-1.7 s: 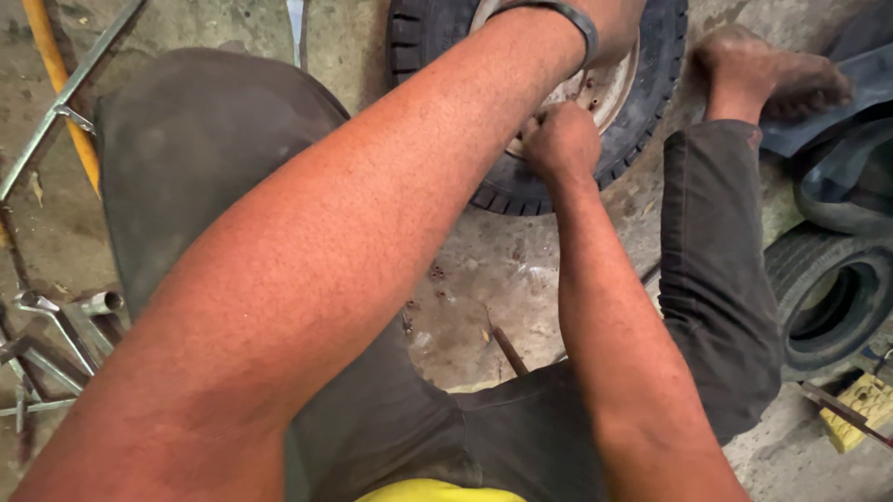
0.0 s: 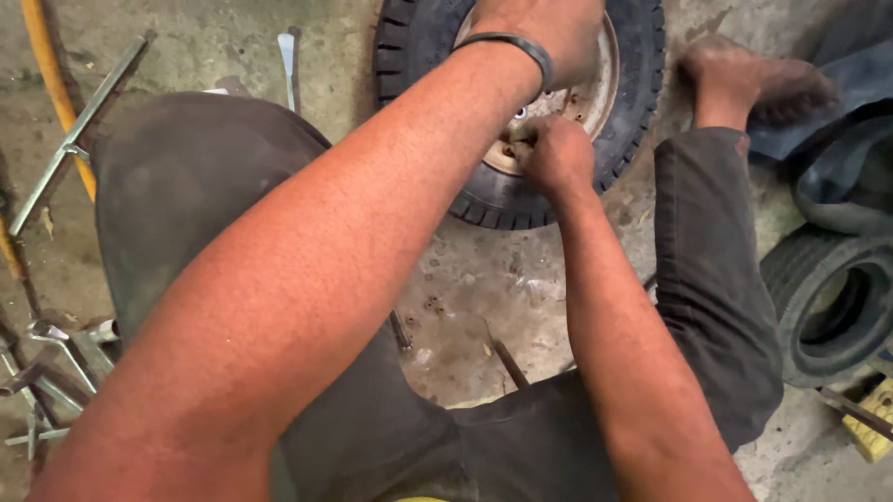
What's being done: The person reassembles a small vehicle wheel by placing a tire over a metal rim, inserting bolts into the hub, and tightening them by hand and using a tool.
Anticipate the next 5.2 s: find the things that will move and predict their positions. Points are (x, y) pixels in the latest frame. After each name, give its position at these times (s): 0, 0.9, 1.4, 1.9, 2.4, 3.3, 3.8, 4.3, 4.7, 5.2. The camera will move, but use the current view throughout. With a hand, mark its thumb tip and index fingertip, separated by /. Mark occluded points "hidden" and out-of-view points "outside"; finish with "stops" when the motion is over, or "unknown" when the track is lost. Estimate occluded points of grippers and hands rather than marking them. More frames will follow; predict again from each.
left hand: (570, 51)/(576, 20) (568, 34)/outside (567, 42)/(588, 4) (568, 45)/(586, 6) (570, 52)/(581, 20) (564, 56)/(578, 25) (561, 60)/(572, 34) (568, 73)/(565, 45) (562, 80)/(567, 60) (568, 68)/(570, 49)
right hand: (519, 150)/(519, 139) (512, 142)/(524, 142) (504, 139)/(519, 137) (504, 138)/(519, 137) (504, 141)/(522, 144) (502, 147)/(524, 149) (515, 142)/(514, 128) (477, 125)/(483, 109) (491, 126)/(492, 127) (491, 138)/(496, 113)

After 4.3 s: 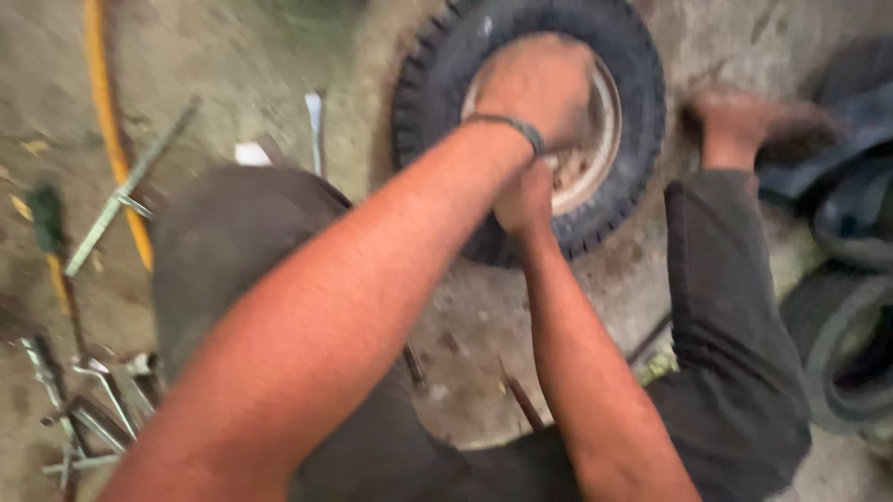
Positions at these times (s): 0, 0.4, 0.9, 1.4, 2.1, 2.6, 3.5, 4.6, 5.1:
left hand: (570, 121)/(567, 95) (564, 128)/(569, 108) (570, 116)/(572, 98) (566, 115)/(559, 100) (557, 129)/(556, 100) (544, 115)/(544, 94) (547, 87)/(557, 63) (570, 80)/(567, 71) unknown
right hand: (490, 165)/(496, 149) (504, 164)/(506, 165) (505, 175)/(509, 152) (509, 175)/(510, 155) (516, 160)/(512, 143) (509, 160)/(508, 145) (463, 291)/(466, 288) (489, 117)/(519, 87) (448, 329)/(444, 320)

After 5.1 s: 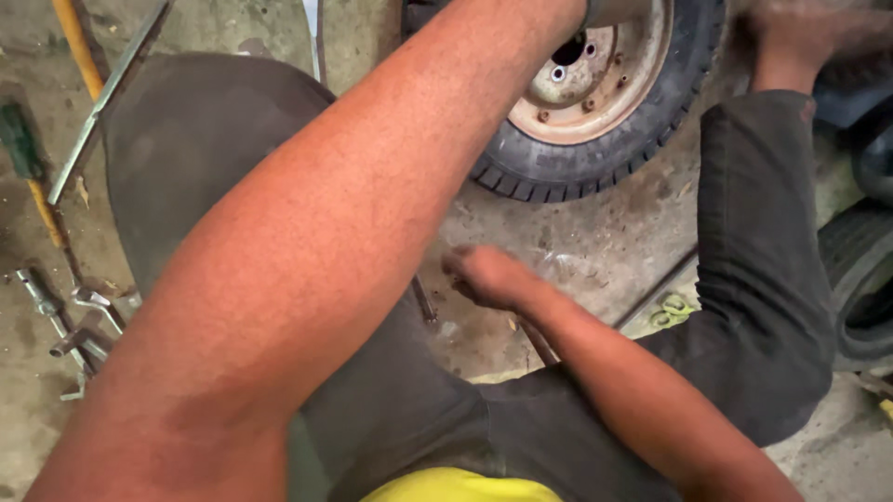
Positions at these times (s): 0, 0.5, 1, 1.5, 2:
right hand: (456, 277)/(452, 267) (433, 294)/(432, 290) (542, 65)/(564, 42) (511, 55)/(554, 14) (520, 52)/(553, 18)

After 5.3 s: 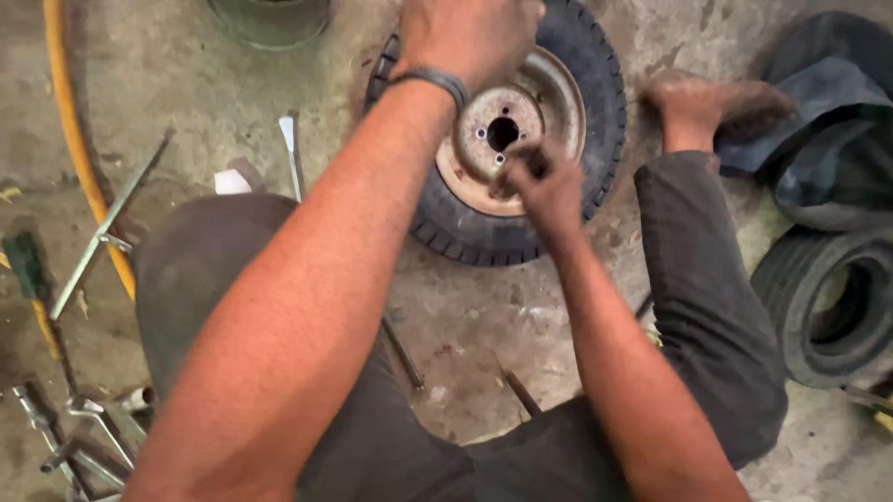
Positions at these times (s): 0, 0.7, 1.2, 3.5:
small rusty nuts: (446, 350) (446, 350) (446, 350) (434, 327)
left hand: (536, 14)/(510, 4) (531, 33)/(504, 15) (524, 35)/(504, 26) (535, 82)/(517, 70)
right hand: (508, 168)/(507, 163) (525, 72)/(522, 79) (519, 82)/(527, 85) (437, 341)/(437, 333)

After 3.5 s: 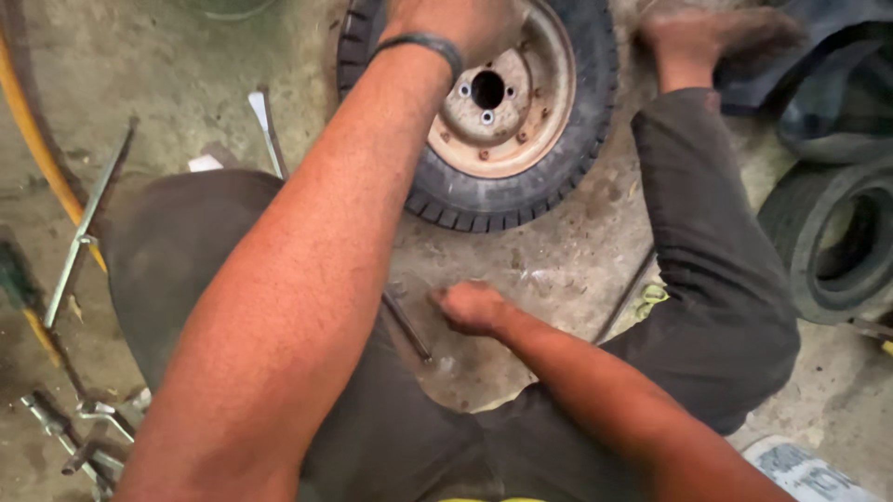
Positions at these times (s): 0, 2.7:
left hand: (514, 14)/(494, 5) (577, 118)/(570, 114)

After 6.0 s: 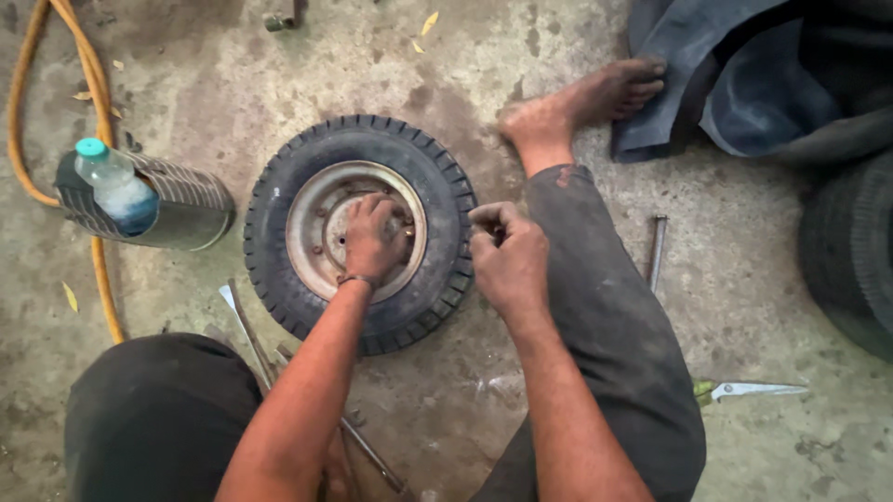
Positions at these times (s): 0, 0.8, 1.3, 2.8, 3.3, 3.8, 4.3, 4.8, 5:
small rusty nuts: (493, 233) (473, 246) (471, 245) (467, 241) (460, 236) (545, 254) hidden hidden hidden
left hand: (399, 232)/(399, 214) (451, 247)/(448, 231) (382, 203)/(376, 195) (380, 213)/(369, 196) (347, 367)/(333, 369) (377, 469)/(372, 444) outside/(482, 462) (207, 489)/(227, 474) (227, 480)/(265, 467)
right hand: (476, 231)/(473, 220) (450, 236)/(463, 236) (444, 241)/(455, 235) (437, 237)/(448, 232) (454, 238)/(466, 230) (511, 248)/(509, 254) (550, 248)/(548, 237) (475, 275)/(484, 272) (472, 292)/(478, 287)

